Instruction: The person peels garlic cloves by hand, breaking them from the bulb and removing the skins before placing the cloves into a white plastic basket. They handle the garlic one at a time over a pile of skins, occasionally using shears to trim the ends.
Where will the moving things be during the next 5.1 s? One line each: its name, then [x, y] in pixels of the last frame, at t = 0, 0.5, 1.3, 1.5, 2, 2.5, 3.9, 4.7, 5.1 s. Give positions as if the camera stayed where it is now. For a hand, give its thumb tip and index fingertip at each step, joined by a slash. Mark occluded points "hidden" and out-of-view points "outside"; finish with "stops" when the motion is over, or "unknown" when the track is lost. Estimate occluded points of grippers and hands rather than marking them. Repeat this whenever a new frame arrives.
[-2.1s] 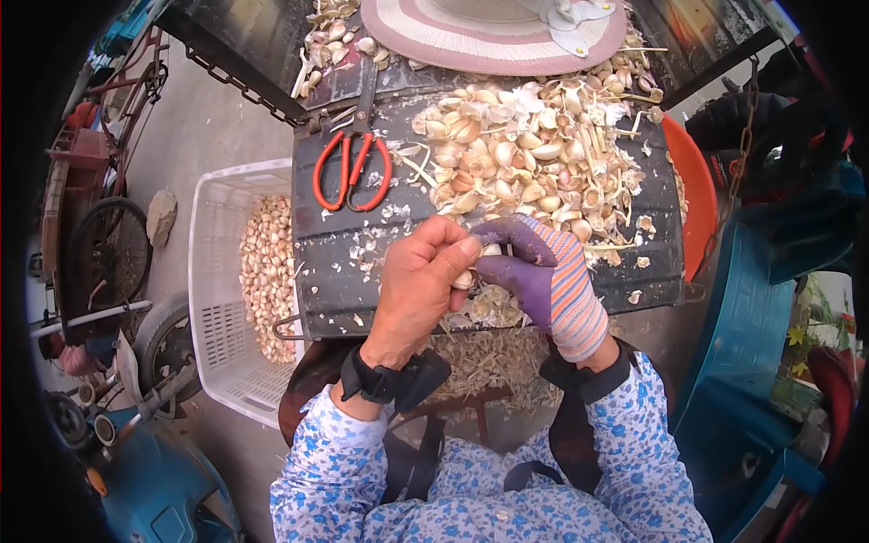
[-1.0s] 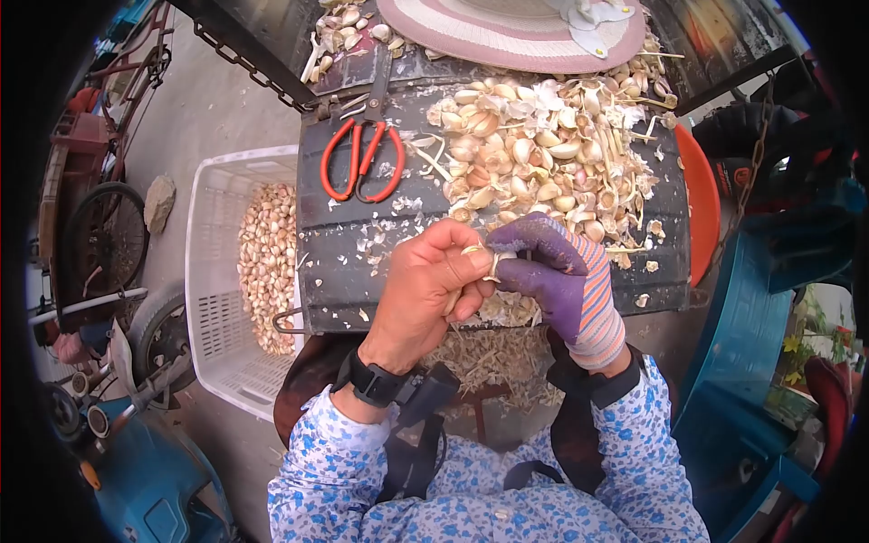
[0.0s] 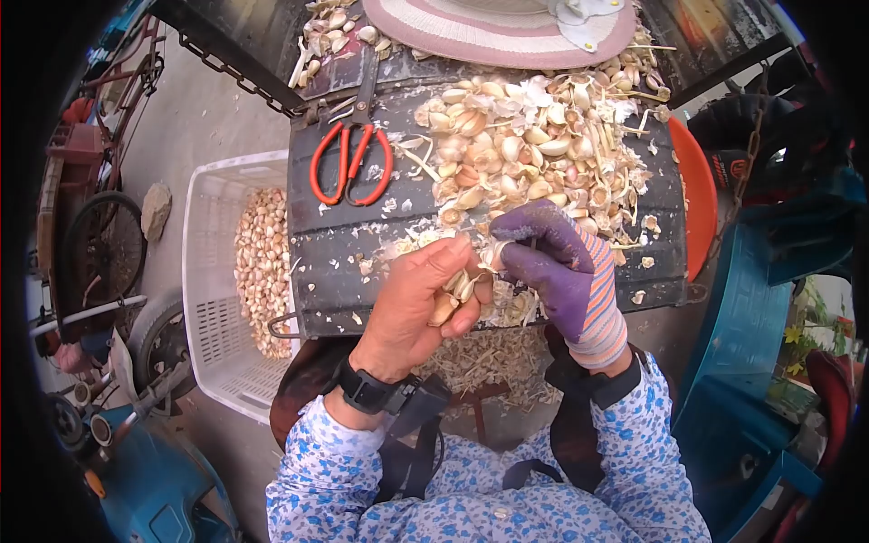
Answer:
handful of garlic cloves: [459, 289] [471, 292] [478, 286] [502, 303] [468, 287] [468, 279] [428, 277] [443, 288] [384, 266]
plump garlic clove: hidden hidden hidden hidden hidden [473, 199] [456, 198] [467, 258] [395, 234]
left hand: [464, 245]/[479, 262] [478, 259]/[489, 276] [492, 254]/[504, 241] [518, 262]/[522, 246] [483, 234]/[495, 230] [455, 224]/[491, 245] [405, 220]/[448, 245] [451, 240]/[461, 248] [363, 217]/[387, 220]
right hand: [511, 257]/[501, 227] [502, 246]/[499, 231] [625, 222]/[626, 207] [608, 242]/[617, 224] [571, 246]/[572, 222] [529, 227]/[533, 209] [468, 220]/[467, 192] [484, 238]/[478, 224] [475, 213]/[474, 190]

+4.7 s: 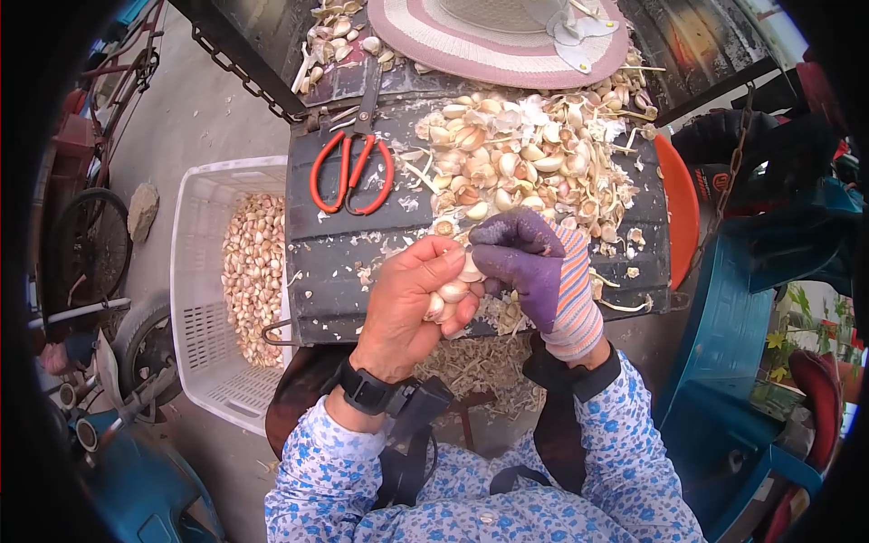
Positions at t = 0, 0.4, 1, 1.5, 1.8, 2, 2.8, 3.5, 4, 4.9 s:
handful of garlic cloves: [447, 296] [389, 273] [413, 277] [477, 273] [684, 193] hidden hidden hidden hidden hidden
plump garlic clove: [468, 267] [399, 244] [428, 249] [477, 247] [683, 178] hidden hidden hidden hidden hidden
small pale garlic clove: [477, 210] [481, 210] [470, 201] [564, 306] [669, 305] [703, 303] [574, 318] [507, 331] [453, 320] hidden
left hand: [455, 250]/[464, 258] [371, 225]/[393, 229] [382, 223]/[430, 233] [463, 216]/[494, 226] [697, 145]/[686, 172] [733, 167]/[696, 162] [572, 320]/[573, 316] [515, 296]/[525, 297] [459, 281]/[468, 284] [534, 267]/[536, 254]
right hand: [487, 249]/[481, 235] [476, 225]/[476, 203] [483, 206]/[485, 191] [585, 310]/[579, 297] [694, 312]/[687, 299] [716, 301]/[709, 292] [578, 328]/[579, 306] [557, 306]/[560, 284] [539, 273]/[537, 251] [553, 268]/[554, 250]

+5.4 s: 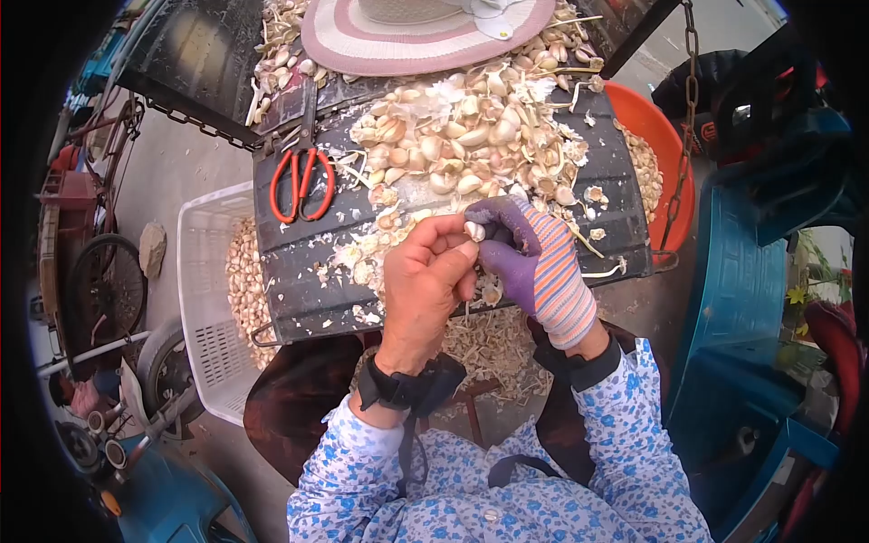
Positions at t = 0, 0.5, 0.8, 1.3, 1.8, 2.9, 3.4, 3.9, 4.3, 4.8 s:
handful of small garlic cloves: [474, 232] [392, 284] [376, 281] [380, 274] [356, 290] [356, 297] [360, 269] [370, 290] [358, 285] [307, 283]
small brownish garlic clove: hidden hidden hidden hidden hidden [416, 230] [392, 248] [398, 249] hidden hidden
left hand: [473, 244]/[474, 228] [396, 242]/[410, 236] [359, 236]/[397, 244] [352, 231]/[398, 238] [356, 249]/[369, 242] [360, 257]/[373, 248] [380, 264]/[387, 248] [384, 250]/[387, 243] [365, 246]/[371, 240] [297, 245]/[308, 232]
right hand: [486, 243]/[476, 220] [474, 219]/[464, 196] [458, 224]/[458, 208] [417, 220]/[422, 205] [459, 215]/[458, 191] [416, 236]/[426, 216] [397, 259]/[401, 233] [402, 276]/[396, 231] [395, 259]/[387, 230] [390, 212]/[382, 183]

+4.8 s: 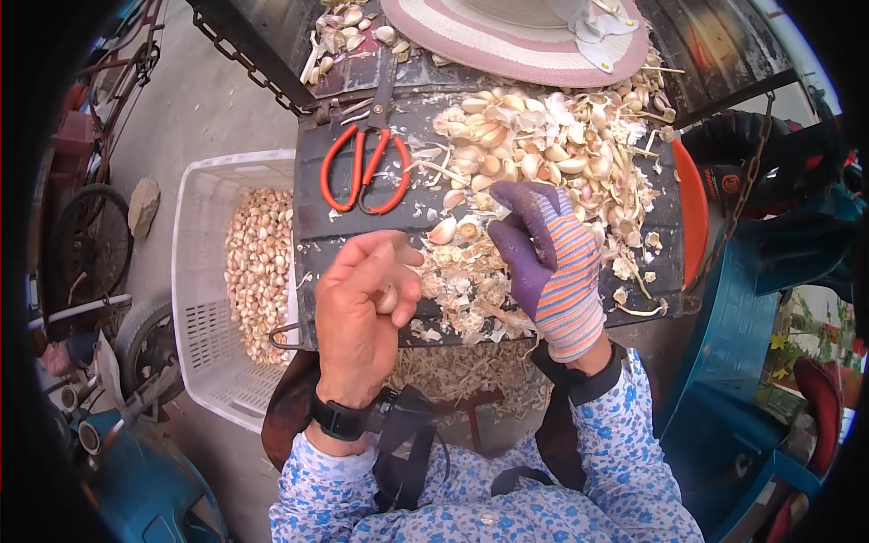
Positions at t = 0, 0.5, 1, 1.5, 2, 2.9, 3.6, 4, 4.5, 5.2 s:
long white garlic clove: hidden [452, 242] [519, 266] [601, 345] hidden hidden [599, 327] [583, 417] [545, 451] [509, 334]
garlic piece with papery skin: hidden hidden hidden hidden hidden [651, 274] [630, 315] [621, 399] [580, 410] hidden
left hand: [381, 248]/[394, 234] [382, 256]/[375, 225] [502, 258]/[518, 248] [595, 344]/[599, 301] outside outside [607, 321]/[608, 310] [606, 415]/[608, 398] [544, 420]/[567, 413] [520, 300]/[534, 287]
right hand: [502, 231]/[502, 198] [466, 256]/[462, 227] [603, 243]/[604, 218] [659, 255]/[664, 241] [618, 251]/[629, 223] [658, 286]/[660, 241] [636, 328]/[647, 284] [629, 423]/[629, 384] [645, 361]/[647, 347] [614, 343]/[612, 346]

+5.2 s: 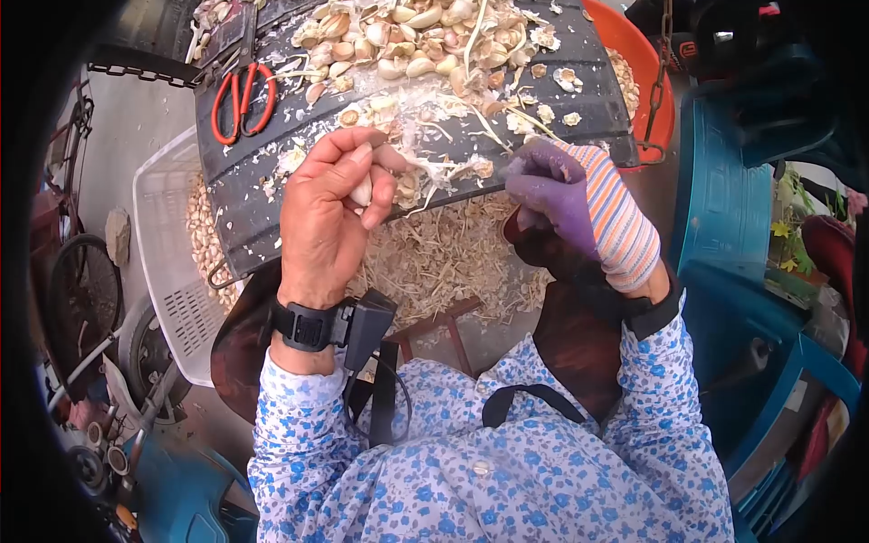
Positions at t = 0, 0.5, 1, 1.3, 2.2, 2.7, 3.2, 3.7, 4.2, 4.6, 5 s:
long white garlic clove: [361, 189] [269, 200] [263, 194] [273, 207] [292, 199] [312, 346] [376, 459] [410, 445] hidden hidden hidden
bunch of garlic scraps and stems: hidden hidden hidden hidden hidden [438, 322] [499, 386] [432, 471] hidden hidden hidden
slim garlic clove: hidden hidden hidden hidden hidden hidden hidden hidden [568, 147] [513, 93] [511, 48]
left hand: [358, 148]/[376, 132] [254, 174]/[279, 155] [247, 170]/[271, 151] [260, 175]/[281, 160] [283, 165]/[305, 156] [305, 309]/[321, 300] [349, 437]/[384, 427] [346, 410]/[414, 402] [149, 295]/[134, 279] [372, 162]/[348, 113] [390, 112]/[390, 94]
right hand: [515, 179]/[520, 187] [456, 248]/[456, 247] [459, 251]/[461, 244] [467, 222]/[471, 222] [432, 243]/[437, 233] [440, 336]/[427, 294] [479, 389]/[481, 359] [416, 472]/[388, 444] [556, 159]/[573, 117] [495, 107]/[507, 75] [493, 51]/[501, 33]

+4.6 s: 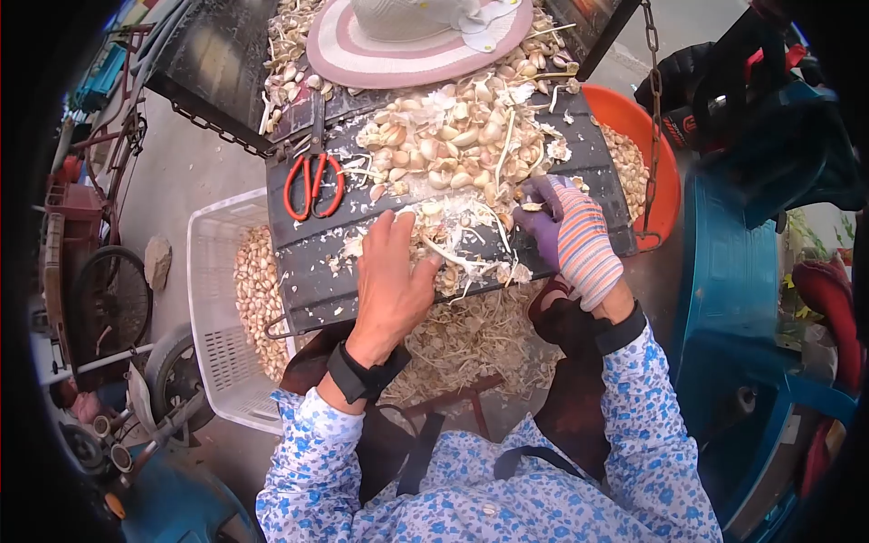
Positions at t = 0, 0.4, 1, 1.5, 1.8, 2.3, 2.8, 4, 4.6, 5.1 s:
slim garlic clove: [531, 206] [530, 168] [514, 176] [499, 184] [489, 190] [494, 198] [496, 203] hidden hidden hidden
pointed cream garlic clove: hidden hidden hidden [478, 181] [463, 192] [467, 207] [471, 206] [469, 210] [497, 248] [467, 214]
left hand: [426, 259]/[408, 219] [439, 220]/[440, 205] [435, 193]/[440, 197] [419, 194]/[429, 189] [455, 194]/[460, 186] [465, 200]/[463, 193] [474, 210]/[470, 197] [458, 199]/[461, 206] [475, 237]/[504, 241] [467, 383]/[534, 375]
right hand: [517, 219]/[527, 191] [517, 171]/[523, 153] [498, 192]/[495, 171] [476, 188]/[477, 173] [470, 200]/[466, 181] [479, 208]/[478, 190] [499, 204]/[489, 186] [475, 223]/[477, 198] [550, 155]/[551, 154] [497, 202]/[507, 179]

